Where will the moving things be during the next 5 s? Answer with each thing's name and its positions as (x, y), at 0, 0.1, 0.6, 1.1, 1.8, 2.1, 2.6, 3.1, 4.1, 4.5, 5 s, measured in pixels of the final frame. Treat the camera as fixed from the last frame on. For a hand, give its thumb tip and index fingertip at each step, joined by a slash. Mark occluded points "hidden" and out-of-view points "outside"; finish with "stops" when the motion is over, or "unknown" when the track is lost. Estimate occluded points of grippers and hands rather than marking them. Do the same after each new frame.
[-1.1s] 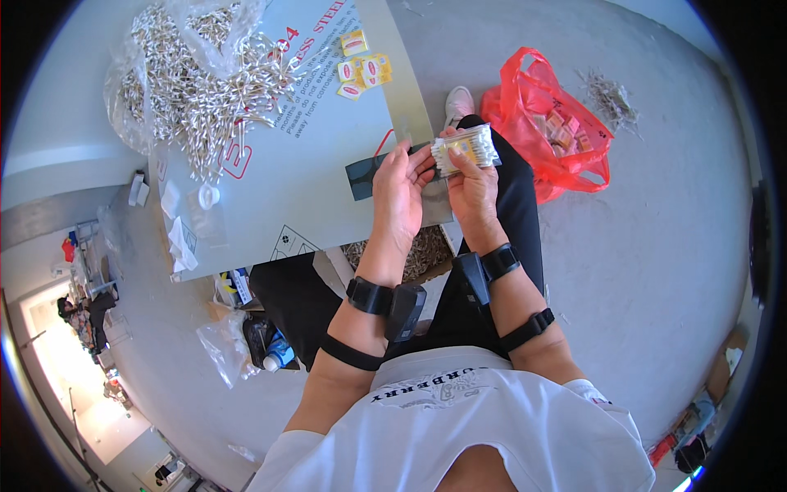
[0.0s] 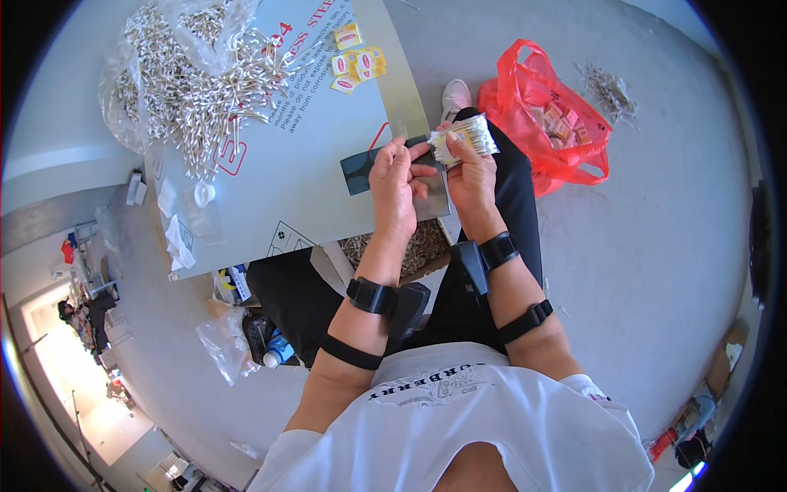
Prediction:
small clear packet of cotton swabs with yellow label: (464, 140) (467, 140) (466, 142) (468, 142) (467, 142) (467, 143) (469, 142) (476, 137) (392, 180) stops
left hand: (403, 143)/(408, 138) (401, 141)/(408, 135) (401, 143)/(401, 133) (404, 149)/(407, 143) (408, 133)/(411, 127) (407, 140)/(412, 137) (408, 133)/(419, 135) (413, 146)/(418, 140) (383, 192)/(378, 186) (386, 189)/(383, 177) (388, 185)/(391, 172)
right hand: (449, 137)/(454, 122) (449, 136)/(456, 122) (451, 134)/(458, 127) (453, 134)/(461, 131) (446, 136)/(454, 131) (448, 136)/(454, 134) (452, 136)/(456, 134) (472, 122)/(474, 122) (419, 183)/(405, 165) (408, 183)/(401, 171) (412, 180)/(397, 168)

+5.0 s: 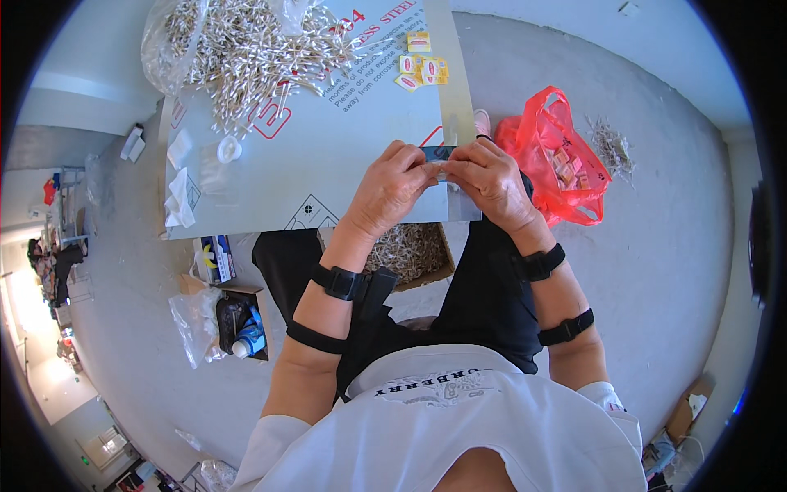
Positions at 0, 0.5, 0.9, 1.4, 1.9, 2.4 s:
left hand: (432, 181)/(440, 169) (427, 175)/(429, 168) (425, 177)/(421, 168) (421, 174)/(415, 170) (431, 178)/(430, 170) (402, 176)/(405, 174)
right hand: (457, 182)/(449, 166) (449, 178)/(453, 171) (444, 185)/(455, 178) (439, 178)/(451, 176) stops

